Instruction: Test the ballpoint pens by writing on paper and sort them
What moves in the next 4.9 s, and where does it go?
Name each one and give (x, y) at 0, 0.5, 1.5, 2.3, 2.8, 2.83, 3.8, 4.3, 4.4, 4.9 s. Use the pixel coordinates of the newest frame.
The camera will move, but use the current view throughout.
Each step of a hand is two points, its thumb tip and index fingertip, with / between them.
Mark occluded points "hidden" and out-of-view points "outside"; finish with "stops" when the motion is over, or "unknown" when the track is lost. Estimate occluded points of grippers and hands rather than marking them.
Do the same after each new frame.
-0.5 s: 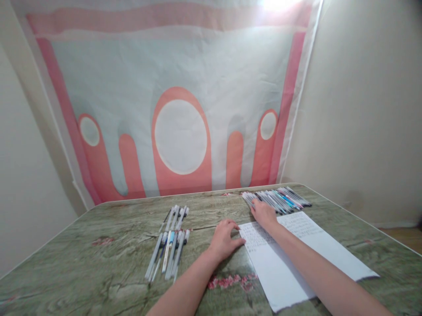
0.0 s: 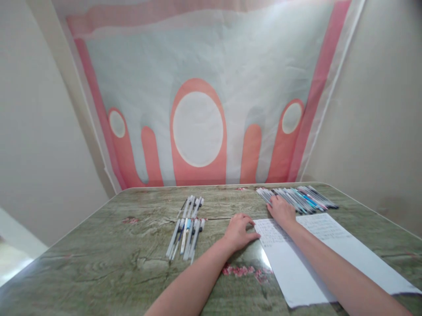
clear ballpoint pen: (194, 242) hidden hidden (215, 242) (213, 242) (213, 242) (213, 203) (196, 201) (192, 201) (198, 201)
thin black ink refill: hidden hidden hidden hidden hidden hidden (219, 211) (224, 201) stops
small clear pen cap: hidden hidden (205, 224) (223, 217) stops
left hand: (259, 237)/(255, 226) (222, 218)/(225, 217) unknown
right hand: (269, 204)/(272, 203) (269, 204)/(270, 203) (267, 205)/(267, 205) (260, 208)/(258, 208) (233, 216)/(230, 215) (232, 216)/(228, 214) (229, 223)/(225, 216) (240, 207)/(236, 205) stops

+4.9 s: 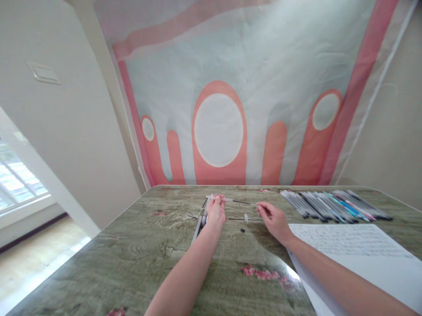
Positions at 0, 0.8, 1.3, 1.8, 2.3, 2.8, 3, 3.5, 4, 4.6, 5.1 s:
clear ballpoint pen: (220, 198) (231, 202) (233, 203) (238, 206) (240, 205) (240, 204) (241, 204) stops
small black pen end plug: (243, 230) (243, 230) (251, 216) (255, 208) (255, 207) (255, 206) hidden hidden hidden hidden hidden
left hand: (220, 197)/(218, 196) (227, 200)/(230, 201) (231, 202)/(233, 203) (237, 203)/(238, 204) (239, 203)/(240, 204) (239, 202)/(240, 203) (239, 201)/(240, 203) stops
right hand: (261, 209)/(257, 206) (249, 225)/(245, 225) (252, 218)/(247, 217) (258, 211)/(255, 207) (258, 210)/(256, 207) (259, 210)/(255, 206) (260, 210)/(256, 208) (259, 209)/(258, 208) (261, 208)/(259, 209) (261, 208)/(259, 211) (262, 207)/(261, 215)

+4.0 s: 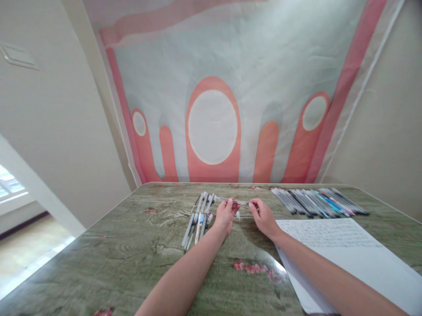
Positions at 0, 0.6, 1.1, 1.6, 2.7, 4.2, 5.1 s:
clear ballpoint pen: (233, 201) (234, 201) (236, 201) (236, 201) (250, 205) (313, 239) (313, 239)
left hand: (232, 199)/(233, 200) (233, 200)/(233, 200) (234, 200)/(235, 200) (235, 200)/(236, 200) (249, 205)/(254, 205) (293, 269)/(288, 237) (293, 270)/(286, 237)
right hand: (252, 205)/(250, 206) (252, 205)/(250, 208) (253, 204)/(252, 212) (254, 204)/(252, 212) (253, 204)/(246, 198) (299, 238)/(303, 245) (299, 238)/(303, 245)

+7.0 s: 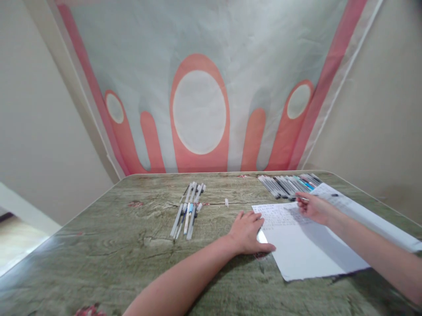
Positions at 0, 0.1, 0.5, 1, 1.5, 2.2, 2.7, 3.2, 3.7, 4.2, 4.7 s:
clear ballpoint pen: (313, 197) (310, 189) (274, 185) (270, 188) (270, 188) (259, 210) (262, 194) stops
left hand: (277, 253)/(268, 222) (277, 253)/(268, 223) (277, 252)/(268, 221) (221, 202)/(223, 202) (220, 205)/(219, 207) (239, 198)/(239, 204) stops
right hand: (295, 194)/(297, 195) (296, 183)/(299, 187) (264, 184)/(266, 186) (261, 187)/(262, 188) (260, 188)/(261, 189) (249, 205)/(245, 201) (254, 195)/(251, 196) (252, 197)/(248, 198) stops

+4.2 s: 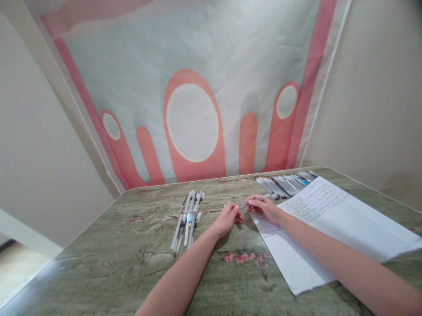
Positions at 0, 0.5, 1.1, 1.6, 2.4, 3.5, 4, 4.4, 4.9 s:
clear ballpoint pen: (258, 200) (259, 200) (260, 198) (257, 200) (247, 202) (242, 199) (244, 199) (252, 191) (259, 185)
small clear pen cap: hidden hidden hidden (226, 207) (228, 204) (228, 198) (229, 196) hidden hidden
left hand: (239, 206)/(239, 211) (239, 206)/(238, 211) (230, 201)/(230, 198) (228, 209)/(229, 207) (228, 202)/(226, 202) (229, 205)/(225, 195) (232, 203)/(227, 194) (272, 242)/(262, 218) (276, 251)/(262, 222)
right hand: (250, 203)/(247, 204) (249, 203)/(245, 204) (250, 201)/(248, 201) (250, 200)/(246, 200) (250, 201)/(246, 201) (250, 200)/(241, 198) (250, 199)/(241, 197) (253, 193)/(247, 189) (259, 194)/(258, 192)

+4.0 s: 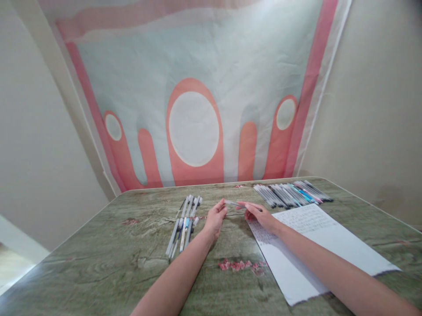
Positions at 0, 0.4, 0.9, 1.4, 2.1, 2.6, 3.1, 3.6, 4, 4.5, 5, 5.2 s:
clear ballpoint pen: (242, 205) (250, 198) (257, 193) (257, 195) hidden hidden hidden hidden hidden hidden hidden hidden
translucent gray pen barrel: (188, 235) (188, 235) (188, 235) (188, 235) (188, 235) (189, 246) (199, 239) (215, 231) (225, 224) (224, 217) (223, 214) (224, 213)
left hand: (229, 210)/(225, 199) (269, 250)/(259, 226) (272, 260)/(259, 230) (271, 259)/(259, 230) (190, 229)/(192, 229) (192, 236)/(194, 231) (200, 227)/(202, 224) (215, 221)/(215, 218) (225, 215)/(224, 213) (227, 220)/(223, 214) (221, 223)/(219, 218) (221, 220)/(220, 220)
right hand: (248, 206)/(239, 204) (251, 200)/(245, 196) (256, 202)/(255, 199) (242, 205)/(241, 204) (242, 208)/(240, 208) (242, 208)/(239, 208) (242, 208)/(239, 208) (241, 208)/(238, 208) (237, 209)/(233, 208) (234, 216)/(226, 215) (235, 217)/(228, 214) (236, 211)/(230, 209)

